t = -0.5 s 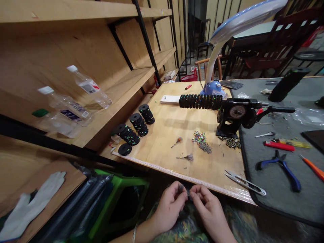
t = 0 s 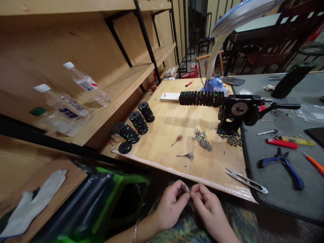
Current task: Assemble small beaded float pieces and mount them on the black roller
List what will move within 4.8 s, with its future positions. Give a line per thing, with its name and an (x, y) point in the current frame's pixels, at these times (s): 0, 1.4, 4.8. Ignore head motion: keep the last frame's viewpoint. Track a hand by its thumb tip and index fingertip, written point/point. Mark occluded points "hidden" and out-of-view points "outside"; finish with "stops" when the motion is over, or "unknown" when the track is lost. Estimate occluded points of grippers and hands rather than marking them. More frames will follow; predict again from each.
gray bead-stopper bundle with white stem: (180, 192) (182, 189) (187, 183)
left hand: (191, 193)/(188, 197) (189, 190)/(187, 195) (195, 186)/(193, 189)

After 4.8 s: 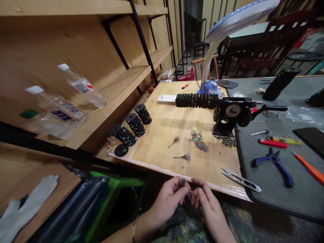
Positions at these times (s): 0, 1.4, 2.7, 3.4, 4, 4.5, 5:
gray bead-stopper bundle with white stem: (183, 184) (177, 191) (177, 193) (179, 195) (177, 196) (171, 179) (175, 176)
left hand: (191, 187)/(189, 190) (184, 192)/(181, 194) (188, 191)/(182, 198) (189, 196)/(185, 201) (187, 196)/(187, 199) (174, 178)/(177, 185) (180, 177)/(185, 180)

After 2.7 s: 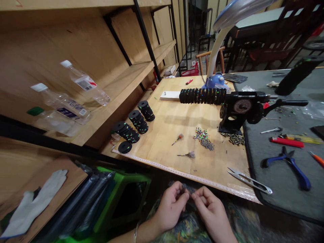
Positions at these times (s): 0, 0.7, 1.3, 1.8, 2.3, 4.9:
gray bead-stopper bundle with white stem: (181, 192) (183, 194) (181, 194) (175, 178) (179, 175) (169, 155)
orange bead-stopper bundle with thin stem: (179, 138) (179, 138) (179, 138) (179, 138) (179, 138) (177, 151)
left hand: (193, 191)/(186, 197) (193, 195)/(189, 200) (191, 195)/(191, 198) (178, 177)/(181, 184) (185, 176)/(189, 180) (178, 152)/(176, 157)
right hand: (192, 193)/(196, 203) (197, 187)/(200, 196) (193, 192)/(194, 198) (194, 201)/(197, 206) (206, 187)/(206, 193) (204, 176)/(201, 183)

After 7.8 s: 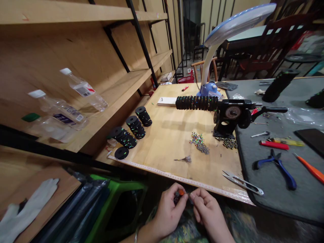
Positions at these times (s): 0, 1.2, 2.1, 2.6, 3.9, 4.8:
gray bead-stopper bundle with white stem: (176, 198) (176, 199) (167, 185) hidden (179, 192) (185, 195)
orange bead-stopper bundle with thin stem: (181, 192) (180, 194) (178, 179) (168, 149) stops
left hand: (186, 194)/(186, 197) (187, 197)/(187, 200) (180, 183)/(177, 185) (162, 154)/(161, 147) (190, 192)/(189, 198) (193, 194)/(190, 202)
right hand: (190, 191)/(192, 201) (195, 189)/(194, 196) (190, 199)/(194, 204) (196, 191)/(199, 200) (188, 199)/(186, 186) (195, 190)/(195, 198)

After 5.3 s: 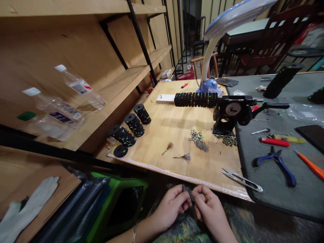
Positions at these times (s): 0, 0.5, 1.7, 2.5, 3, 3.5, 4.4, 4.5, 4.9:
gray bead-stopper bundle with white stem: (185, 192) (186, 193) (180, 188) (181, 192) (180, 188) (183, 190) (180, 193) (180, 192) (180, 184)
left hand: (191, 191)/(189, 200) (192, 193)/(189, 204) (188, 188)/(183, 192) (188, 190)/(183, 198) (189, 186)/(185, 192) (192, 190)/(189, 196) (193, 194)/(190, 198) (192, 193)/(190, 196) (186, 184)/(183, 190)
right hand: (192, 189)/(194, 198) (191, 187)/(192, 195) (190, 190)/(193, 201) (190, 189)/(190, 195) (190, 187)/(191, 195) (191, 185)/(192, 192) (193, 185)/(193, 192) (192, 186)/(192, 192) (190, 197)/(193, 203)

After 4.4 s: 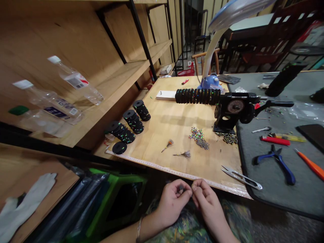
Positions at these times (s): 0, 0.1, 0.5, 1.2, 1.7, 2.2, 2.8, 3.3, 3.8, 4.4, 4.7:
gray bead-stopper bundle with white stem: (180, 190) (180, 190) (180, 181) (175, 177) (174, 180) (177, 183) (178, 182) (177, 185) (178, 191) stops
left hand: (193, 191)/(190, 195) (192, 190)/(190, 194) (186, 182)/(183, 187) (181, 176)/(178, 182) (180, 181)/(177, 185) (184, 185)/(179, 189) (184, 184)/(180, 190) (187, 186)/(181, 192) (188, 191)/(184, 195) (188, 193)/(185, 196) (190, 194)/(188, 197)
right hand: (193, 183)/(193, 190) (193, 184)/(192, 189) (190, 194)/(192, 200) (193, 198)/(195, 203) (190, 190)/(193, 195) (185, 194)/(189, 199) (183, 199)/(187, 204) (185, 193)/(190, 200) (188, 190)/(189, 192) (191, 186)/(192, 191) (189, 189)/(189, 190)

